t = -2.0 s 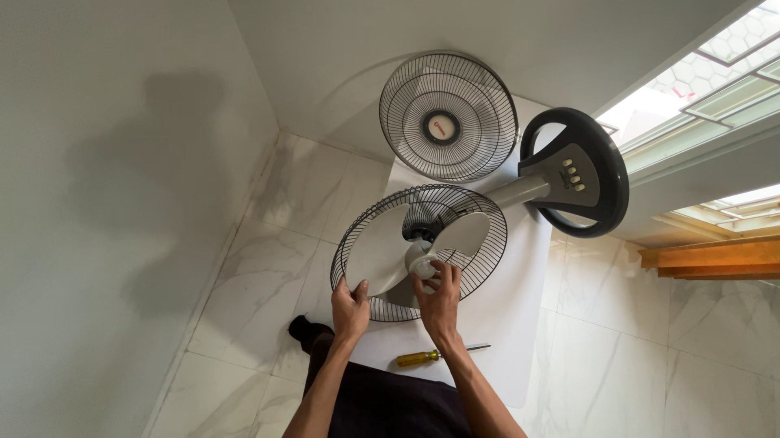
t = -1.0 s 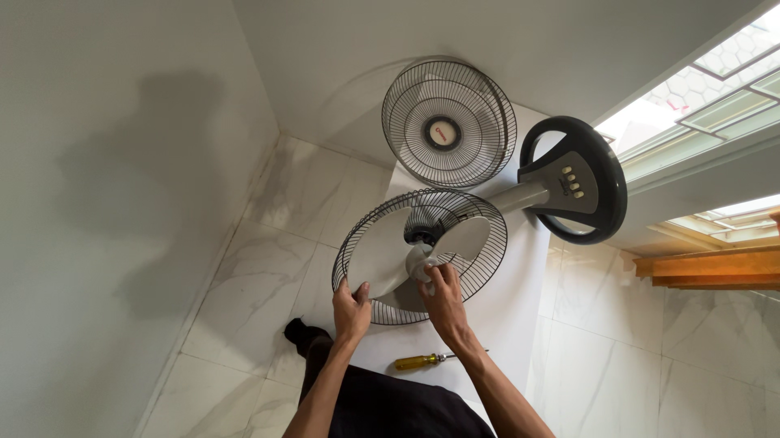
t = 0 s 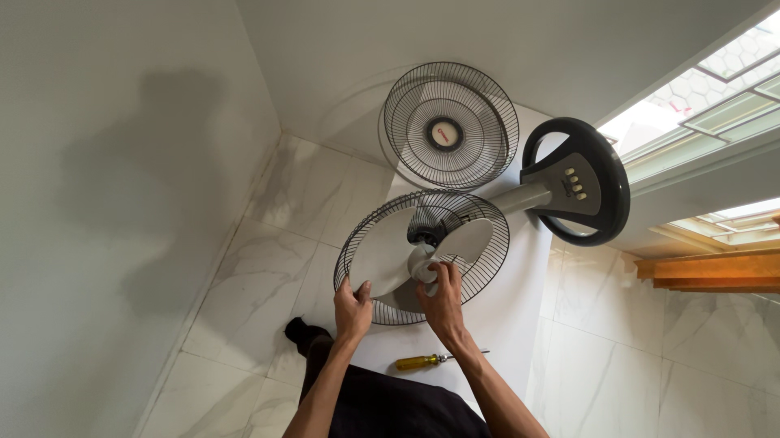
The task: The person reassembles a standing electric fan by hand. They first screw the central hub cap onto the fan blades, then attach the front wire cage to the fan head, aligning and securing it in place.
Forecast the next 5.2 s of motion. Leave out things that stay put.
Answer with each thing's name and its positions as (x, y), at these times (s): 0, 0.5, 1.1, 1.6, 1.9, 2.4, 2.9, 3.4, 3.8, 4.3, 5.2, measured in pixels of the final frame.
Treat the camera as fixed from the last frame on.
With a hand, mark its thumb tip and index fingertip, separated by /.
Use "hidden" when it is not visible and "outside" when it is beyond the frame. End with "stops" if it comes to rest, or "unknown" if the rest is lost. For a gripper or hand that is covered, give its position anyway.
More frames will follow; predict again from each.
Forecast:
left hand: (369, 283)/(363, 277) (369, 284)/(363, 285) (370, 282)/(363, 280) (369, 281)/(363, 279) (370, 280)/(363, 275) (370, 282)/(362, 276) (369, 283)/(362, 280) (368, 281)/(362, 279) (368, 281)/(361, 276) (348, 289)/(339, 284) (333, 286)/(329, 266)
right hand: (420, 284)/(429, 265) (422, 283)/(430, 264) (422, 283)/(433, 265) (423, 284)/(430, 265) (421, 283)/(433, 265) (423, 285)/(429, 264) (422, 284)/(428, 263) (419, 283)/(429, 263) (420, 283)/(427, 264) (448, 289)/(454, 277) (448, 248)/(446, 239)

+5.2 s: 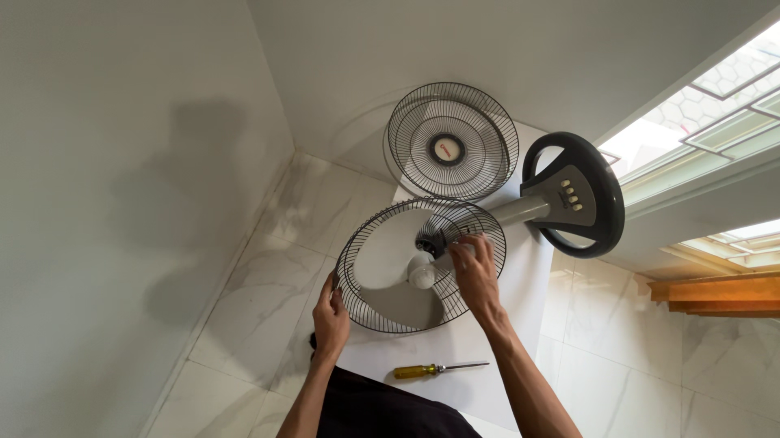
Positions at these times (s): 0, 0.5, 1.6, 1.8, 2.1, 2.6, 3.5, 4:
right hand: (450, 255)/(448, 247) (451, 258)/(445, 248) (423, 307)/(428, 300) (422, 303)/(428, 298) (425, 301)/(428, 298) (452, 289)/(449, 282) (450, 283)/(446, 276) (426, 299)/(429, 288)

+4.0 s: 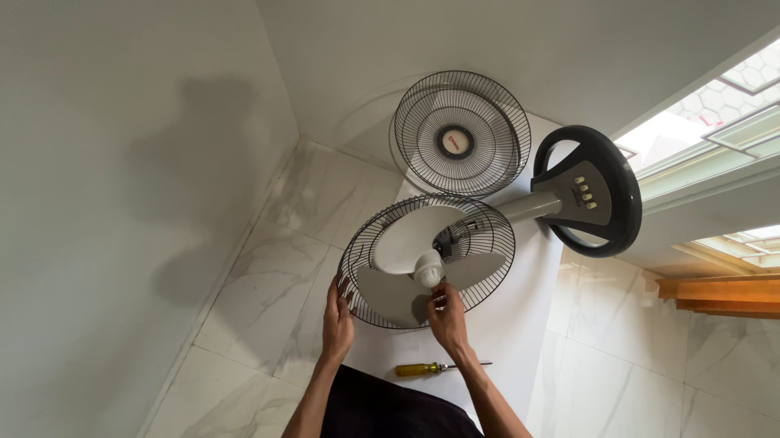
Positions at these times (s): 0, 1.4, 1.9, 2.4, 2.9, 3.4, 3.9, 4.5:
right hand: (430, 300)/(434, 289) (451, 291)/(450, 284) (455, 275)/(453, 268) (460, 281)/(458, 275) (456, 294)/(455, 288) (431, 307)/(435, 303) (436, 305)/(438, 298) (463, 279)/(461, 273)

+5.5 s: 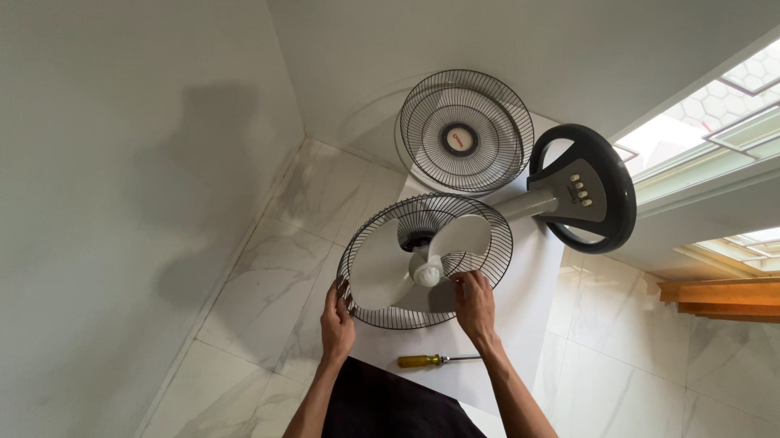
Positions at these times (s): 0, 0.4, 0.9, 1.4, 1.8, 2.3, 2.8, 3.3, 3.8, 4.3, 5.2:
left hand: (341, 299)/(337, 279) (340, 299)/(337, 279) (342, 298)/(339, 278) (342, 299)/(338, 279) (343, 300)/(340, 280) (344, 302)/(330, 280) (334, 299)/(315, 270) (274, 283)/(263, 256) (256, 268)/(253, 248) (294, 201)/(298, 192) (329, 147)/(335, 144)
right hand: (457, 285)/(454, 278) (446, 295)/(445, 287) (452, 285)/(454, 273) (463, 284)/(460, 270) (461, 287)/(460, 279) (455, 297)/(466, 275) (420, 323)/(439, 300) (356, 296)/(361, 278) (316, 271)/(333, 241) (341, 187)/(361, 168) (370, 170)/(392, 154)

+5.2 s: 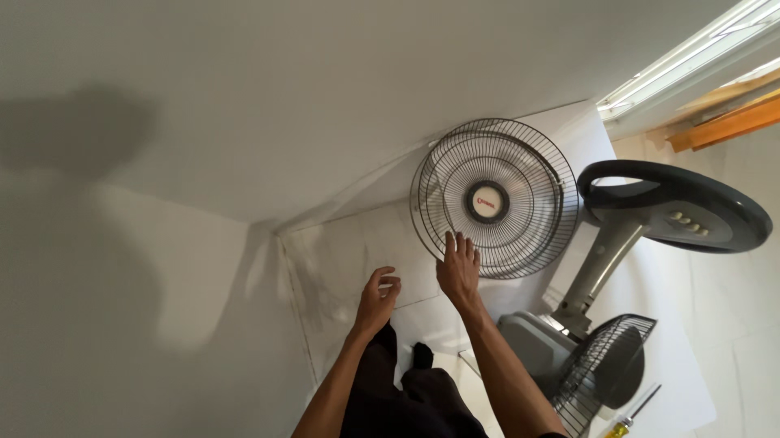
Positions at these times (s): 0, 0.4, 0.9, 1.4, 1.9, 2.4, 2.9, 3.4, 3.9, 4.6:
front wire cage with logo: (495, 200) (496, 206) (468, 203) (407, 226) (368, 286) (362, 294) (342, 306) (361, 291) (374, 271) (371, 281)
thin grey rim ring: (486, 203) (486, 203) (486, 203) (486, 203) (486, 203) (486, 203) (486, 203) (486, 203) (486, 203) (510, 201)
left hand: (399, 284)/(395, 271) (395, 279)/(389, 265) (377, 284)/(371, 268) (358, 323)/(354, 306) (327, 356)/(329, 346) (310, 378)/(311, 349) (311, 354)/(316, 336) (359, 293)/(367, 283) (376, 273)/(382, 265) (369, 282)/(374, 274)
right hand: (440, 263)/(451, 232) (448, 262)/(441, 239) (437, 270)/(428, 242) (424, 308)/(410, 292) (446, 316)/(433, 283) (461, 289)/(447, 269) (454, 286)/(451, 279) (464, 252)/(472, 235) (462, 241)/(469, 228) (461, 239)/(459, 234)

